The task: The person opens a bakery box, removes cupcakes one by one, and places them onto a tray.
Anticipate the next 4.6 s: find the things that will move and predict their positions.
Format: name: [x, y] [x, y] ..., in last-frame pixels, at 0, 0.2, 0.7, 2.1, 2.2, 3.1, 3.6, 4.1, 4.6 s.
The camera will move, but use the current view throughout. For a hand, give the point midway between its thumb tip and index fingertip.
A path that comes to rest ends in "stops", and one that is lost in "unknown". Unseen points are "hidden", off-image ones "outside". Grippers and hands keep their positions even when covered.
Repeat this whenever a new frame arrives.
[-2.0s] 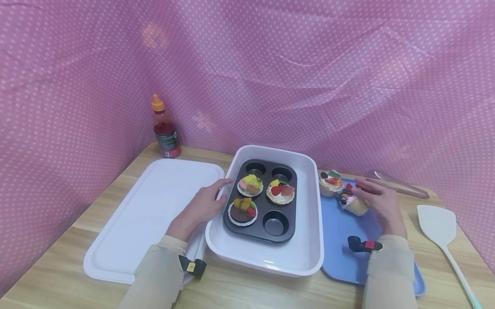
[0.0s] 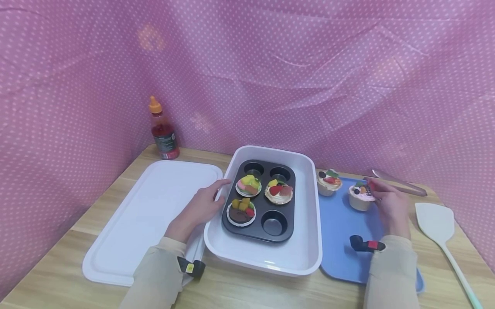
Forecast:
right hand: [367, 184] [370, 185] [375, 187] [383, 156] [380, 153] [302, 140] [266, 143] [253, 154] [248, 162]

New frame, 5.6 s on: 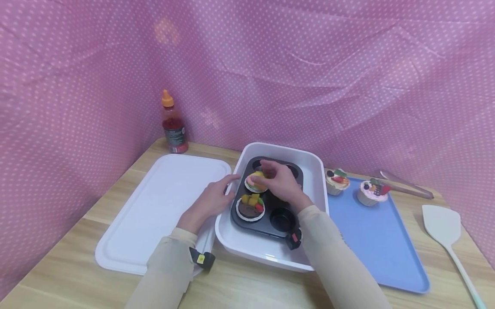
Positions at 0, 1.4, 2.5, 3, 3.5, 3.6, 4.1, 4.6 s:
right hand: [252, 170] [250, 175] [250, 176] [250, 178] [250, 179] [250, 180] [249, 179] [251, 173]

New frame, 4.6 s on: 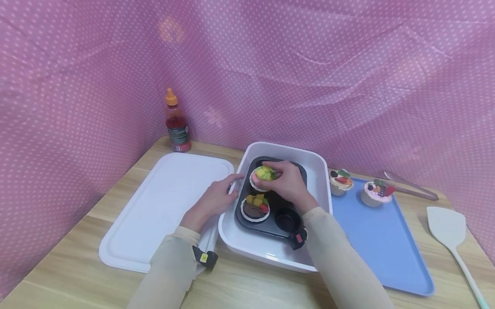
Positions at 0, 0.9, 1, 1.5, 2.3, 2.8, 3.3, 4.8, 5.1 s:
cupcake with yellow-green and pink topping: [264, 178] [277, 174] [278, 174] [280, 172] [300, 169] [320, 170] [339, 175] [351, 202] [350, 204]
right hand: [254, 172] [271, 169] [271, 169] [274, 167] [296, 162] [317, 163] [334, 166] [346, 197] [345, 199]

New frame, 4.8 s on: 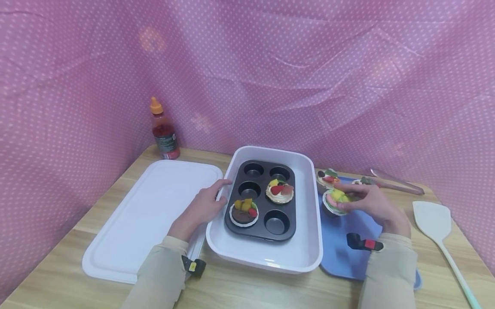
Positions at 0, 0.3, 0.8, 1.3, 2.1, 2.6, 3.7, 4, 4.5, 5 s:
right hand: [333, 196] [332, 199] [330, 202] [328, 202] [325, 199] [327, 197] [319, 171] [311, 167] [299, 170] [296, 171]

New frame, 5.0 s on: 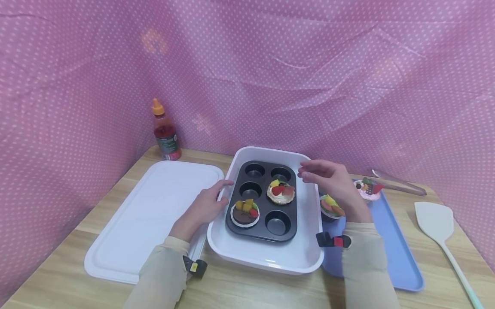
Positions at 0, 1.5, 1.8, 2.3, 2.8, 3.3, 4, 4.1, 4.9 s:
right hand: [297, 171] [278, 177] [276, 179] [275, 186] [275, 189] stops

